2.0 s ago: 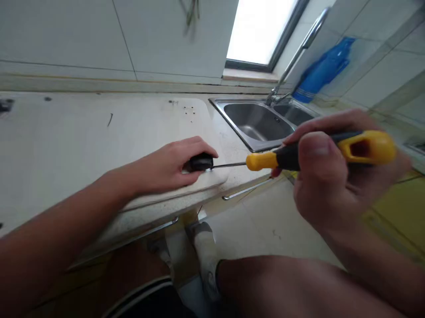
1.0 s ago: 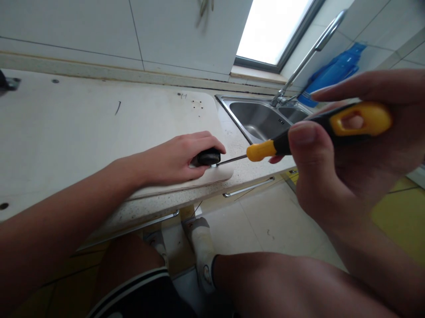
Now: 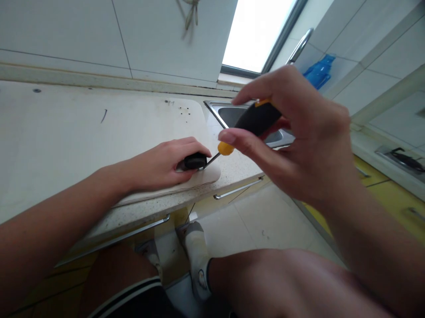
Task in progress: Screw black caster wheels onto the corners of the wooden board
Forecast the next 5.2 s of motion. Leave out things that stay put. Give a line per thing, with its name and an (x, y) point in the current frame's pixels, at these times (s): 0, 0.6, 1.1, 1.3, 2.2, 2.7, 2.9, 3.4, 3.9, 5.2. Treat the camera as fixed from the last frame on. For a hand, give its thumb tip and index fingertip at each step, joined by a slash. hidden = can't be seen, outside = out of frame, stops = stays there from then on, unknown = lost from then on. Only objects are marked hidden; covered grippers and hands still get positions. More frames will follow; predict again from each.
yellow and black screwdriver: (247, 125) (252, 118) (252, 127) (257, 132) (247, 135) (243, 126) (246, 120) (254, 124) (262, 131) (256, 123)
right hand: (226, 138)/(221, 103) (236, 136)/(235, 95) (234, 140)/(238, 85) (241, 129)/(244, 87) (228, 138)/(234, 92) (234, 131)/(235, 85) (239, 123)/(235, 87) (240, 133)/(240, 90) (240, 135)/(249, 97) (245, 98)/(254, 97)

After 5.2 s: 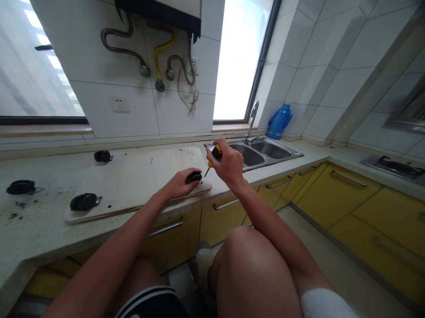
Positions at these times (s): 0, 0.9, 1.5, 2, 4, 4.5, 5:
yellow and black screwdriver: (214, 155) (213, 157) (212, 157) (211, 160) (201, 155) (206, 156) (211, 157)
right hand: (207, 149)/(213, 147) (205, 152)/(212, 152) (205, 153)/(211, 152) (207, 156)/(211, 155) (206, 162)/(195, 152) unknown

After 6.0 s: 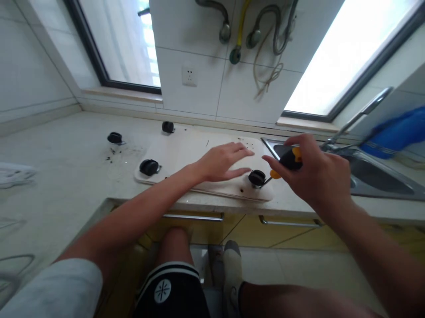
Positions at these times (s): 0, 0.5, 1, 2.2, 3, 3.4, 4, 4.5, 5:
yellow and black screwdriver: (284, 163) (286, 161) (298, 165) (307, 169) (324, 172) (323, 173) (324, 173) (314, 172) (305, 168)
left hand: (247, 166)/(252, 155) (123, 160)/(114, 162) (130, 162)/(120, 166) (253, 179)/(253, 181) (254, 186)/(256, 185) (254, 189)/(258, 187) (252, 194)/(258, 189) stops
right hand: (268, 154)/(289, 143) (276, 155)/(284, 145) (289, 157)/(294, 150) (299, 160)/(304, 151) (317, 161)/(321, 156) (316, 162)/(318, 159) (313, 163)/(322, 159) (300, 162)/(309, 159) (293, 156)/(298, 158)

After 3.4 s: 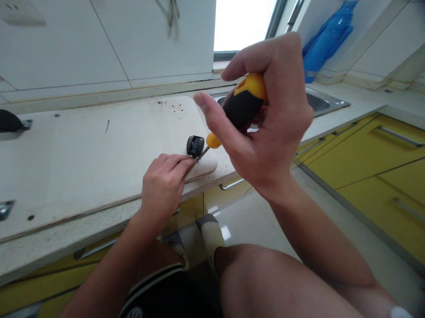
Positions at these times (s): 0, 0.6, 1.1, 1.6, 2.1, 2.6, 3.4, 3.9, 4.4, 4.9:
yellow and black screwdriver: (234, 112) (232, 110) (218, 114) (208, 112) (201, 126) (188, 116) (176, 119) (177, 114) (172, 119) (169, 113)
left hand: (190, 165)/(194, 161) (189, 174)/(194, 163) stops
right hand: (211, 92)/(223, 85) (200, 93)/(224, 82) (184, 103)/(206, 92) (173, 95)/(193, 96) (182, 102)/(187, 108) (168, 125)/(150, 91) (150, 110)/(135, 76) (155, 97)/(149, 70) (161, 103)/(138, 54) (171, 98)/(145, 45)

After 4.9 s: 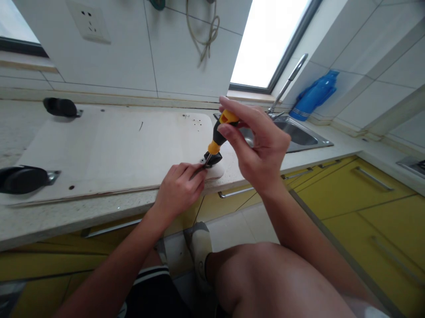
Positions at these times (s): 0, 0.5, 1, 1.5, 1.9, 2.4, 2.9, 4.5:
right hand: (225, 126)/(218, 100) (221, 129)/(210, 108) (222, 133)/(226, 111) (230, 139)/(233, 124) (227, 141)/(231, 125) (229, 138)/(229, 112) (227, 140)/(236, 117) (222, 140)/(237, 120)

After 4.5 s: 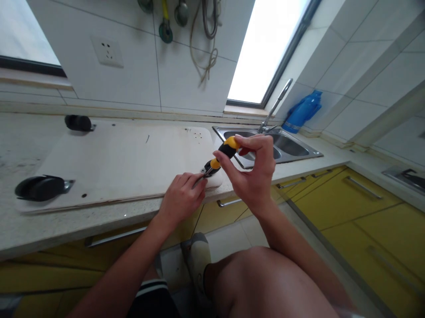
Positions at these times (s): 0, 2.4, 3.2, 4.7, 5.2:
yellow and black screwdriver: (223, 154) (251, 155) (251, 164) (246, 166) (254, 165)
left hand: (201, 188)/(206, 182) (80, 161)/(76, 155) (204, 166)/(207, 167) (201, 170)/(202, 173) (203, 175)/(201, 176)
right hand: (222, 154)/(234, 140) (247, 154)/(261, 132) (258, 163)/(283, 141) (255, 165)/(277, 141) (262, 167)/(288, 142)

